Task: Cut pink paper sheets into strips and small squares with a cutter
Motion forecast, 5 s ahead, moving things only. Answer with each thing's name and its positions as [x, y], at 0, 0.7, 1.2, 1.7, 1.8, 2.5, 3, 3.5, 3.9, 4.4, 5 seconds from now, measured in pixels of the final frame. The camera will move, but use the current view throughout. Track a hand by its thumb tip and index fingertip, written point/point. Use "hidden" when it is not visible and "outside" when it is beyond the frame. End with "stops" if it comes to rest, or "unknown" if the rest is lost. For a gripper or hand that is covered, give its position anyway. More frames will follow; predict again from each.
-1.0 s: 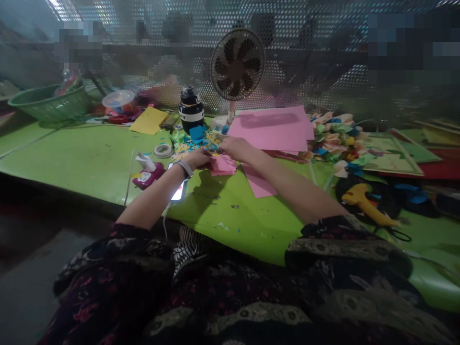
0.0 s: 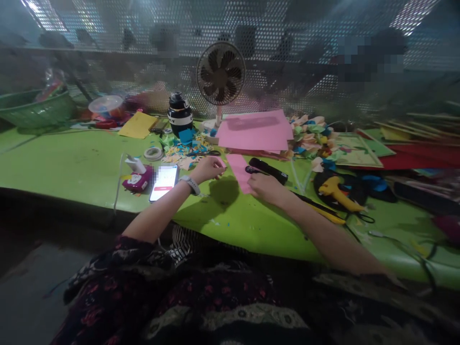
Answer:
pink paper strip: [240, 172] [240, 172] [240, 172] [249, 172] [249, 172] [252, 169] [251, 163] [257, 167] [255, 168] [258, 163] [258, 163]
left hand: [226, 170]/[223, 172] [231, 175]/[229, 176] [232, 176]/[229, 176] [231, 181]/[235, 179] [233, 185]/[237, 182] [244, 176]/[239, 179] [238, 161]/[237, 170] [240, 163]/[245, 172] [244, 182]/[244, 175] [246, 181]/[243, 183] [246, 182]/[244, 180]
right hand: [252, 187]/[251, 187] [245, 188]/[248, 185] [246, 188]/[248, 184] [249, 182]/[247, 183] [249, 182]/[247, 183] [251, 176]/[244, 176] [241, 187]/[231, 185] [242, 180]/[245, 181] [252, 167]/[257, 160] [248, 171]/[253, 175] [248, 170]/[253, 176]

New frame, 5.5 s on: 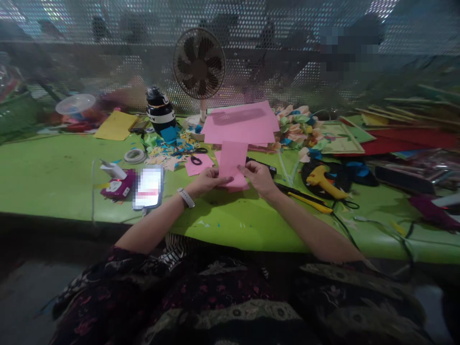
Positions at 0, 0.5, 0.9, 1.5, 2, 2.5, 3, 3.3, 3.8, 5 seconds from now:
left hand: [234, 180]/[233, 177] [234, 182]/[232, 178] [234, 187]/[232, 181] [233, 188]/[231, 183] [233, 181]/[231, 175] [229, 184]/[229, 176] [224, 186]/[224, 178] [223, 185]/[224, 175] stops
right hand: [235, 166]/[242, 173] [235, 167]/[242, 173] [235, 167]/[241, 172] [235, 166]/[241, 172] [226, 179]/[231, 181] unknown

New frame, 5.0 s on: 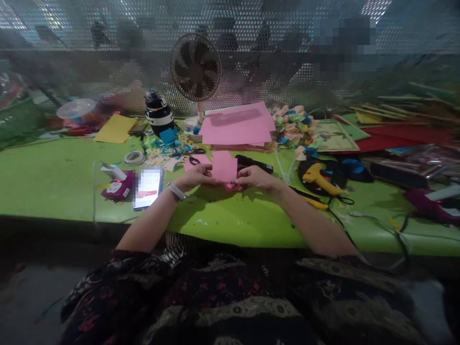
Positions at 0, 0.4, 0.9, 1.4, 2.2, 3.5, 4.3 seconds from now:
yellow and black cutter: [306, 197] [306, 197] [306, 197] [291, 190] [248, 179] [244, 195] [243, 198]
pink paper strip: [225, 170] [225, 171] [216, 179] [212, 183] stops
left hand: [221, 185]/[223, 172] [208, 184]/[210, 173] [211, 181]/[207, 177] [209, 184]/[202, 183] [210, 181]/[201, 182] [213, 216]/[219, 191] [213, 216]/[218, 187]
right hand: [231, 185]/[232, 184] [233, 187]/[231, 185] [225, 193]/[224, 192] [297, 197]/[289, 187] [244, 182]/[246, 178] [238, 197]/[229, 189] [236, 198]/[228, 192]

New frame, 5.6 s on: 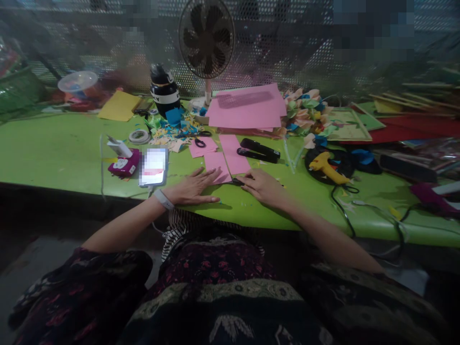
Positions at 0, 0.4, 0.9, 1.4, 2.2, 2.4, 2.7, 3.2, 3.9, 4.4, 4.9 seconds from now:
yellow and black cutter: [249, 184] [243, 186] [238, 185] [254, 182] hidden hidden hidden hidden hidden hidden [294, 172]
small pink paper squares: [203, 147] [203, 147] [203, 147] [203, 147] [203, 147] [203, 147] [195, 152] [198, 147] [198, 146] [202, 145] [202, 145]
left hand: [218, 202]/[225, 172] [217, 199]/[225, 170] [219, 199]/[223, 170] [220, 190]/[224, 170] [215, 174]/[216, 160] [202, 161]/[200, 154] [187, 150]/[186, 146] [190, 147]/[190, 143] [189, 145]/[190, 141] [189, 141]/[190, 139] [204, 146]/[200, 149]
right hand: [243, 187]/[234, 179] [238, 187]/[230, 180] [233, 188]/[232, 184] [251, 187]/[249, 182] [238, 163]/[239, 158] [216, 149]/[219, 150] [204, 146]/[206, 145] [204, 140]/[204, 140] [201, 143]/[202, 140] [210, 153]/[212, 150] [226, 172]/[221, 173]

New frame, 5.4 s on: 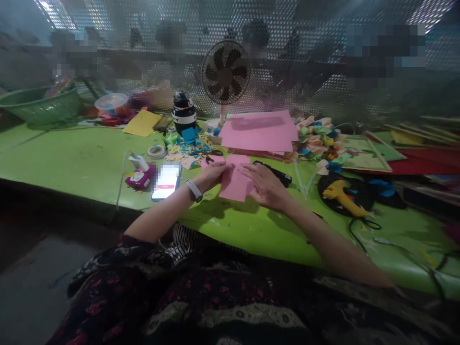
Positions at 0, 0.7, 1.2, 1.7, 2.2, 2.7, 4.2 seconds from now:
pink paper strip: [236, 182] [245, 173] [245, 175] [244, 175] [246, 178] [247, 178] [251, 167]
left hand: [237, 167]/[233, 169] [237, 163]/[241, 167] [245, 177]/[245, 173] [245, 178]/[244, 173] [247, 179]/[246, 174] [249, 188]/[247, 183] [235, 171]/[234, 164]
right hand: [250, 188]/[232, 171] [252, 173]/[255, 181] [251, 174]/[255, 182] [250, 174]/[257, 177] [252, 171]/[257, 180] [252, 171]/[259, 180] [253, 178]/[259, 183]

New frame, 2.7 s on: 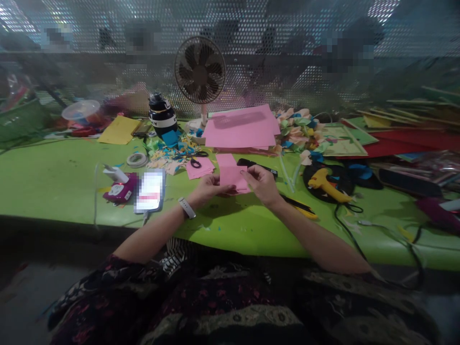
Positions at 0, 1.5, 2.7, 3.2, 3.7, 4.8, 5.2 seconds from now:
yellow and black cutter: [297, 207] [297, 207] [297, 207] [274, 192] [248, 195] [243, 200] [241, 208]
pink paper strip: [234, 177] [236, 166] [207, 181] [207, 182] [206, 180] [210, 188] [211, 190]
left hand: [236, 188]/[234, 182] [221, 172]/[219, 165] [205, 187]/[201, 178] [204, 189]/[198, 182] [202, 188]/[196, 181] [206, 196]/[211, 185] [209, 210]/[215, 189]
right hand: [237, 171]/[246, 178] [239, 177]/[245, 181] [254, 175]/[255, 174] [272, 195]/[266, 187] [240, 188]/[236, 174] [235, 194]/[229, 184] [233, 200]/[228, 189]

